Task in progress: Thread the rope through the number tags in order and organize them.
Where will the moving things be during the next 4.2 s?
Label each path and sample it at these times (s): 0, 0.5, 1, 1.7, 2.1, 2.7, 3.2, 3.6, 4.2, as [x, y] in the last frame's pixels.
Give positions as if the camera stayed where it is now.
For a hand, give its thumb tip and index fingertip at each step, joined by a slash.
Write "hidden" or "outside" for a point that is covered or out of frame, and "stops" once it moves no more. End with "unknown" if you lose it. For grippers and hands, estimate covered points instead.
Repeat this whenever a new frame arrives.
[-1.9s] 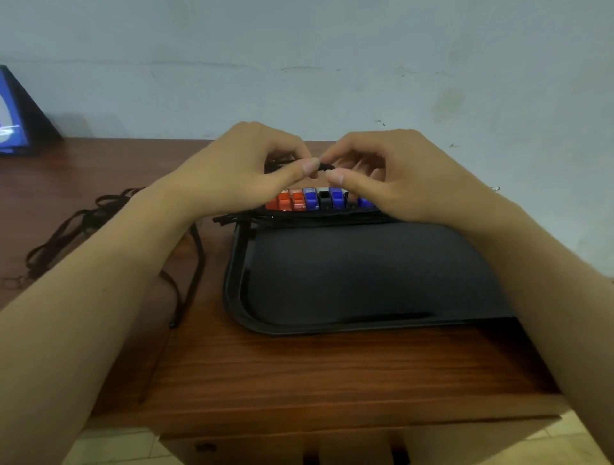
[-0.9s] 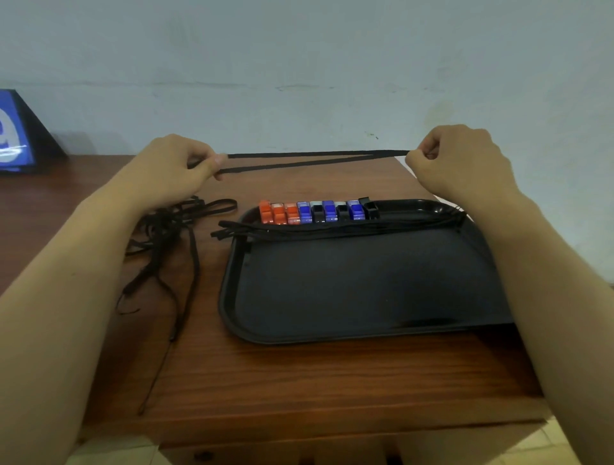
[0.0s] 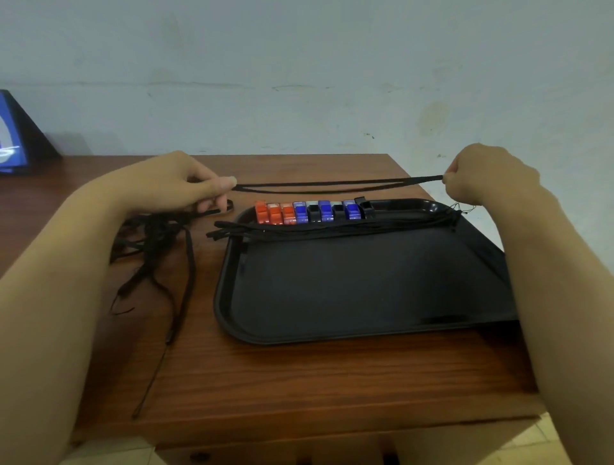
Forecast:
black lanyard cord: [336, 185] [332, 211] [331, 225] hidden hidden hidden hidden hidden hidden
black lanyard cord: [191, 261] [191, 261] [191, 261] [191, 261] [191, 261] [191, 261] [191, 261] [201, 263] [215, 224]
left hand: [237, 176]/[220, 210] [238, 213]/[197, 229] [249, 200]/[196, 233] [212, 205]/[193, 230] [206, 221]/[184, 240] [212, 185]/[195, 209] [196, 266]/[148, 290] [176, 285]/[156, 300] [232, 191]/[243, 186]
right hand: [463, 183]/[454, 180] [458, 190]/[456, 185] [449, 192]/[450, 184] [369, 185]/[369, 185] [359, 185]/[354, 187] [356, 187]/[353, 190] [348, 193]/[343, 195] [347, 192]/[342, 195] [325, 189]/[319, 198]

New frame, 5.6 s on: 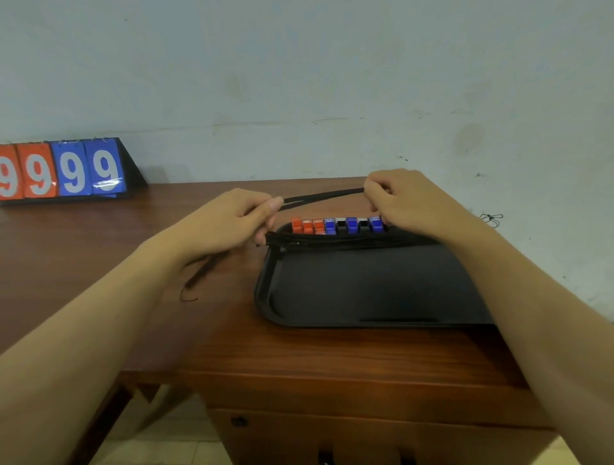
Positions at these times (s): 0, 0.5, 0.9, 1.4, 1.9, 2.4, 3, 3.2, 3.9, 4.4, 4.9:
black lanyard cord: [302, 199] [300, 211] [334, 225] [326, 217] [337, 215] [328, 219] [339, 247] [340, 246] [324, 220] [330, 219] [341, 240]
left hand: [281, 200]/[267, 230] [242, 219]/[229, 245] [248, 237]/[242, 255] [242, 232]/[240, 250] [231, 226]/[233, 257] [212, 214]/[215, 235] [192, 210]/[218, 240] [233, 235]/[237, 242] [193, 219]/[199, 220] [177, 226]/[182, 229] [218, 231]/[225, 222]
right hand: [371, 185]/[376, 208] [407, 178]/[409, 199] [457, 196]/[456, 213] [455, 183]/[447, 196] [477, 183]/[464, 191] [471, 188]/[462, 193] [467, 196]/[459, 203] [465, 198]/[459, 206] [462, 200]/[455, 210] [487, 197]/[474, 203] [474, 201]/[463, 207]

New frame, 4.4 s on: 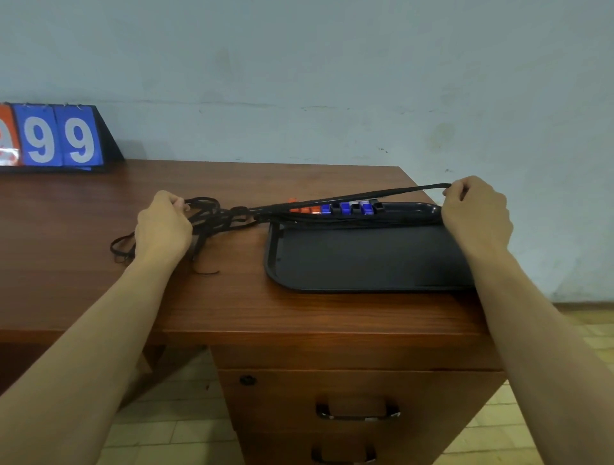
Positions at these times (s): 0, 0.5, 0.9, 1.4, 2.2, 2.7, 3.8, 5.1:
black lanyard cord: [331, 199] [335, 220] [334, 224] [332, 190] [336, 223] [335, 223] [343, 219] [351, 219]
left hand: [179, 200]/[182, 203] [223, 206]/[228, 198] [245, 224]/[248, 209] [215, 186]/[221, 202] [209, 213]/[206, 176] [227, 209]/[229, 217] [253, 205]/[258, 192] [265, 206]/[269, 206]
right hand: [465, 185]/[453, 190] [454, 189]/[443, 194] [450, 189]/[439, 196] [455, 191]/[446, 197] [452, 190]/[442, 196] [447, 191]/[437, 197] [443, 185]/[438, 194] [452, 197]/[446, 191]

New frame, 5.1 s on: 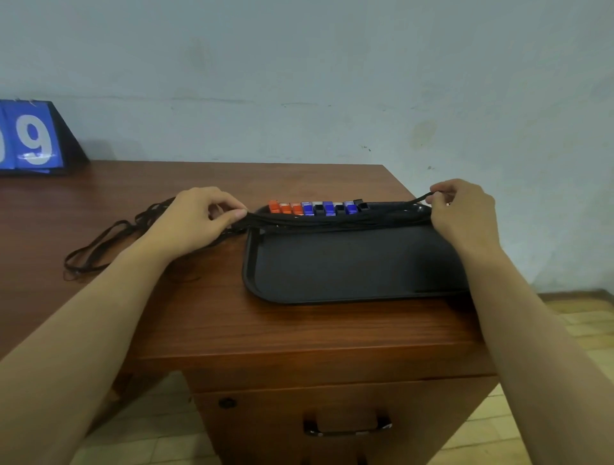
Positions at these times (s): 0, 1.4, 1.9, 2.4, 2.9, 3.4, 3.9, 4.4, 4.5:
black lanyard cord: hidden hidden [220, 228] [196, 205] [206, 220] [218, 225] [213, 186] [236, 200] [244, 192]
left hand: [242, 210]/[247, 210] [232, 203]/[237, 198] [222, 234]/[217, 231] [192, 173]/[185, 162] [192, 189]/[204, 176] [218, 242]/[199, 243] [201, 172]/[196, 170] [224, 171]/[242, 181] [236, 190]/[254, 182]
right hand: [438, 196]/[432, 190] [434, 201]/[441, 182] [396, 208]/[386, 204] [394, 208]/[382, 206] [393, 208]/[380, 207] [393, 208]/[380, 209] [394, 207]/[380, 209] [391, 207]/[378, 209] [387, 206]/[376, 208]

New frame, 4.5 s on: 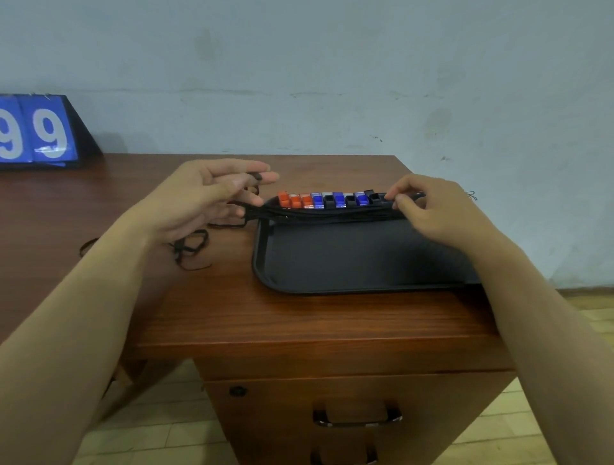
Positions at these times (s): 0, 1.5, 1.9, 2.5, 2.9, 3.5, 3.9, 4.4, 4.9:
black lanyard cord: [253, 182] [311, 199] [312, 196] [322, 185] [330, 177] [341, 186] [352, 186] [351, 210] [350, 217]
left hand: [245, 179]/[263, 172] [302, 203]/[298, 210] [283, 196]/[284, 200] [266, 188]/[264, 196] [239, 177]/[231, 191] [230, 184]/[246, 185] [245, 189]/[250, 191] [254, 201]/[253, 204] [248, 187]/[252, 198]
right hand: [399, 196]/[388, 198] [351, 184]/[354, 191] [368, 177]/[367, 181] [386, 178]/[388, 194] [428, 169]/[427, 188] [458, 176]/[458, 177] [476, 176]/[467, 175] [467, 192]/[464, 191] [463, 188]/[461, 183]

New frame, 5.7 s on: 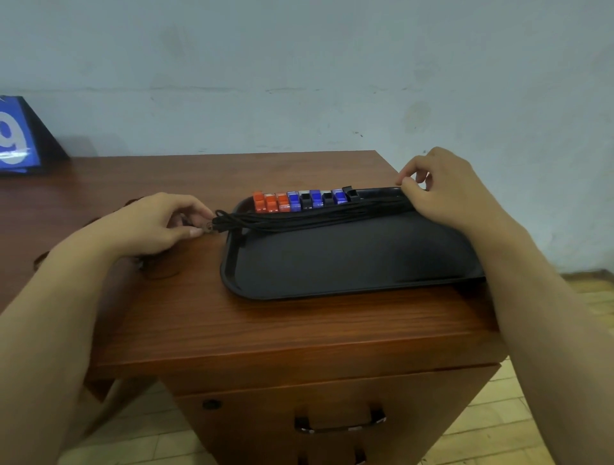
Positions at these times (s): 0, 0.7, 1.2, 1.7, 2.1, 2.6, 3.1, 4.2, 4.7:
black lanyard cord: [197, 225] [192, 190] [190, 185] [199, 196] [206, 196] [237, 186] [255, 179] [320, 185] [325, 191]
left hand: [200, 230]/[214, 220] [204, 182]/[205, 182] [208, 180]/[215, 166] [234, 193]/[232, 189] [234, 191]/[234, 177] [220, 185]/[231, 188] [215, 184]/[224, 190] [217, 190]/[224, 190] [219, 193]/[215, 206]
right hand: [407, 180]/[398, 186] [402, 180]/[394, 186] [275, 184]/[274, 175] [244, 194]/[241, 194] [244, 189]/[245, 194] [265, 179]/[266, 184] [309, 164]/[310, 169] [438, 178]/[432, 181] [445, 183]/[437, 183]

